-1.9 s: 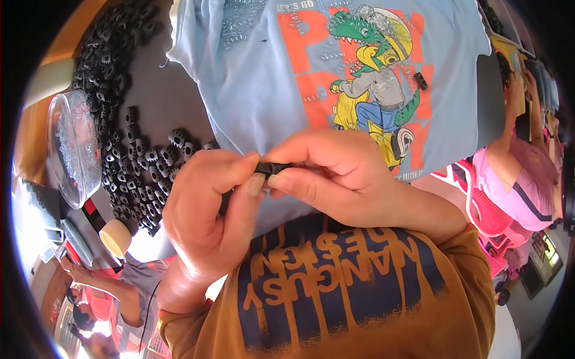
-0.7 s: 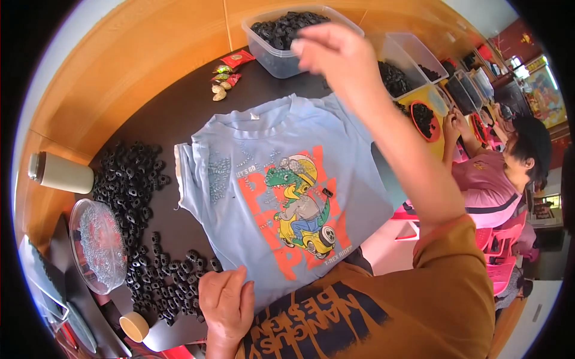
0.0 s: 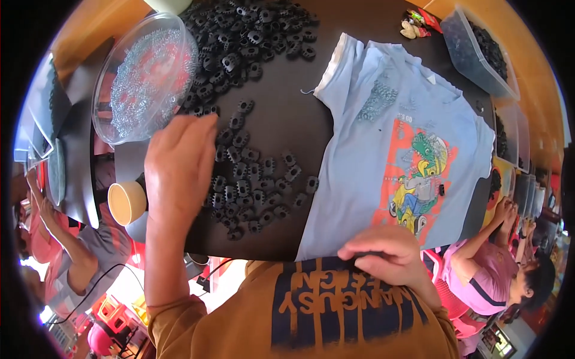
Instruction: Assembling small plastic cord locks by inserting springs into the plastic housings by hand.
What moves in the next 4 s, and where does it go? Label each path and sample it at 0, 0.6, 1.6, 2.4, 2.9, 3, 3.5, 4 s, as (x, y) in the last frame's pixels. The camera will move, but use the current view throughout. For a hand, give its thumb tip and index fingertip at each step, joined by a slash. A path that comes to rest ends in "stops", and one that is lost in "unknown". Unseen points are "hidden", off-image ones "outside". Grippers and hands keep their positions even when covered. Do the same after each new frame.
black cord lock housing: hidden hidden (378, 232) (382, 252) (410, 224) (410, 224) (398, 231) (397, 235)
small metal spring: hidden hidden hidden hidden (392, 181) (391, 206) (394, 230) hidden
left hand: (209, 138)/(214, 121) (210, 117)/(221, 111) (351, 235)/(374, 218) (379, 198)/(382, 189) (379, 186)/(390, 182) (380, 204)/(393, 202) (377, 236)/(399, 228) (394, 258)/(398, 231)
right hand: (358, 265)/(350, 250) (355, 248)/(347, 240) (382, 249)/(386, 221) (385, 261)/(383, 247) (419, 225)/(408, 217) (418, 225)/(407, 217) (400, 237)/(398, 226) (400, 245)/(395, 228)

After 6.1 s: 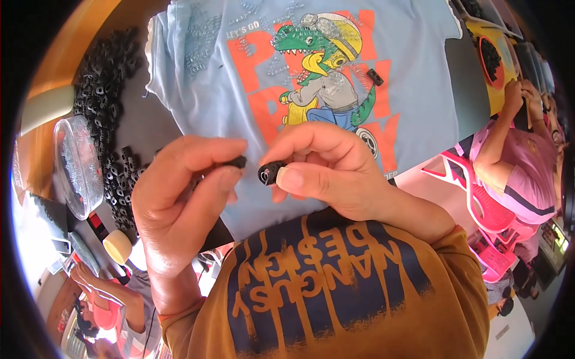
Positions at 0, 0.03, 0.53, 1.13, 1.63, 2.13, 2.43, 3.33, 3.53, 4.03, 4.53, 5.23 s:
black cord lock housing: (270, 173) (270, 173) (266, 190) (264, 185) (266, 173) (272, 166) (267, 174) (253, 192) (279, 21) hidden hidden hidden
black cord lock plunger: (235, 162) (237, 167) (246, 193) (248, 185) (251, 173) hidden hidden hidden hidden hidden hidden hidden
left hand: (227, 173)/(228, 146) (228, 180)/(233, 152) (240, 200)/(243, 180) (240, 196)/(248, 167) (259, 180)/(236, 138) (268, 168)/(257, 131) (262, 181)/(250, 138) (255, 190)/(231, 157) (251, 190)/(200, 147) (242, 211)/(235, 193) (239, 196)/(229, 188) (225, 202)/(215, 194)
right hand: (286, 175)/(266, 163) (286, 175)/(266, 163) (281, 198)/(266, 183) (273, 197)/(264, 182) (280, 180)/(263, 166) (286, 170)/(271, 155) (283, 177)/(264, 164) (261, 199)/(243, 188) (311, 34)/(289, 18) outside (297, 192)/(286, 189) (296, 188)/(287, 188)

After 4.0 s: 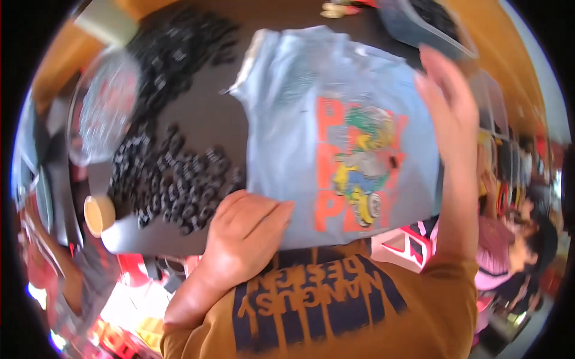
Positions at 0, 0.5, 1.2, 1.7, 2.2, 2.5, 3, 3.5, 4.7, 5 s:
black cord lock plunger: hidden hidden hidden hidden hidden hidden (184, 196) (228, 258) hidden hidden
left hand: (274, 226)/(284, 208) (273, 213)/(278, 204) (265, 214)/(270, 204) (148, 131)/(145, 120) (149, 128)/(149, 120) (148, 131)/(144, 121) (187, 202)/(182, 185) (230, 262)/(227, 252) (230, 179)/(232, 157) (228, 177)/(233, 160)
right hand: (420, 81)/(426, 56) (318, 225)/(316, 219) (318, 221)/(318, 218) (317, 229)/(317, 221) (314, 231)/(317, 220) (343, 272)/(351, 275) (363, 352)/(372, 354) outside (317, 259)/(309, 255) (312, 255)/(302, 248)

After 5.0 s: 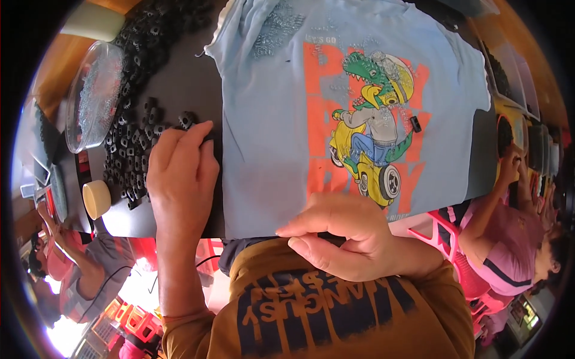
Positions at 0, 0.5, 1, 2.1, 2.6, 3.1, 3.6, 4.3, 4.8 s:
black cord lock housing: hidden (279, 195) (296, 177) (294, 198) (285, 204) (270, 230) (265, 233) (274, 218) (279, 206)
black cord lock plunger: hidden hidden (226, 179) (264, 186) (237, 183) hidden hidden (221, 200) (220, 195)
small metal spring: hidden hidden hidden hidden hidden hidden hidden (255, 218) (263, 200)
left hand: (203, 146)/(206, 126) (261, 204)/(270, 179) (216, 194)/(248, 142) (269, 196)/(254, 131) (233, 193)/(235, 167) (275, 108)/(289, 107) (316, 100)/(316, 93) (242, 221)/(236, 216) (254, 208)/(247, 202)
right hand: (301, 242)/(283, 232) (279, 224)/(275, 162) (291, 203)/(285, 167) (291, 222)/(280, 194) (284, 225)/(273, 198) (264, 250)/(257, 227) (259, 254)/(254, 233) (276, 227)/(272, 207) (276, 225)/(268, 195)

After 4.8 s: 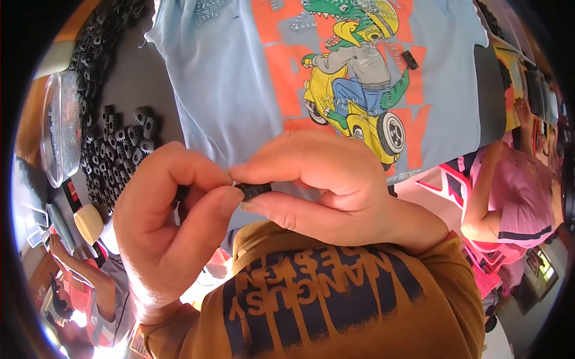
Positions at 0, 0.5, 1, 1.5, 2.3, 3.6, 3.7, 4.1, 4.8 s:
black cord lock housing: (254, 189) (268, 167) (269, 174) (260, 184) (251, 190) (246, 185) (247, 183) (243, 178) hidden
black cord lock plunger: (182, 192) (185, 175) (237, 164) (230, 179) (230, 185) (233, 180) hidden hidden hidden
small metal spring: (235, 186) (263, 166) (261, 173) (249, 182) hidden hidden hidden hidden hidden
left hand: (225, 198)/(217, 193) (181, 194)/(183, 124) (231, 175)/(225, 119) (216, 194)/(218, 164) (224, 190)/(221, 173) (256, 193)/(229, 146) (256, 192)/(232, 147) (242, 186)/(238, 153) unknown
right hand: (260, 212)/(239, 179) (270, 198)/(255, 160) (269, 196)/(264, 166) (265, 208)/(247, 175) (255, 206)/(251, 181) (254, 199)/(245, 186) (256, 195)/(246, 186) (248, 206)/(240, 178) (250, 201)/(234, 183)

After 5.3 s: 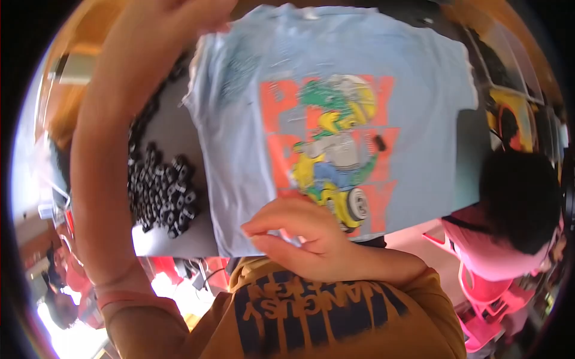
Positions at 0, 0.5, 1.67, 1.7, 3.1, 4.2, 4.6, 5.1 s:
black cord lock housing: hidden hidden (249, 237) (248, 238) (255, 227) (292, 227) (294, 231) (288, 235)
small metal spring: hidden hidden hidden hidden (246, 225) (290, 228) (293, 231) (286, 236)
left hand: (216, 2)/outside (166, 184)/(164, 171) (214, 206)/(213, 192) (213, 195)/(213, 182) (229, 225)/(235, 208) (167, 190)/(143, 165) (186, 205)/(164, 170) (133, 174)/(130, 169)
right hand: (261, 245)/(249, 234) (263, 238)/(246, 230) (256, 251)/(249, 230) (257, 251)/(249, 231) (259, 239)/(253, 220) (287, 238)/(287, 224) (289, 236)/(287, 225) (285, 244)/(279, 226)

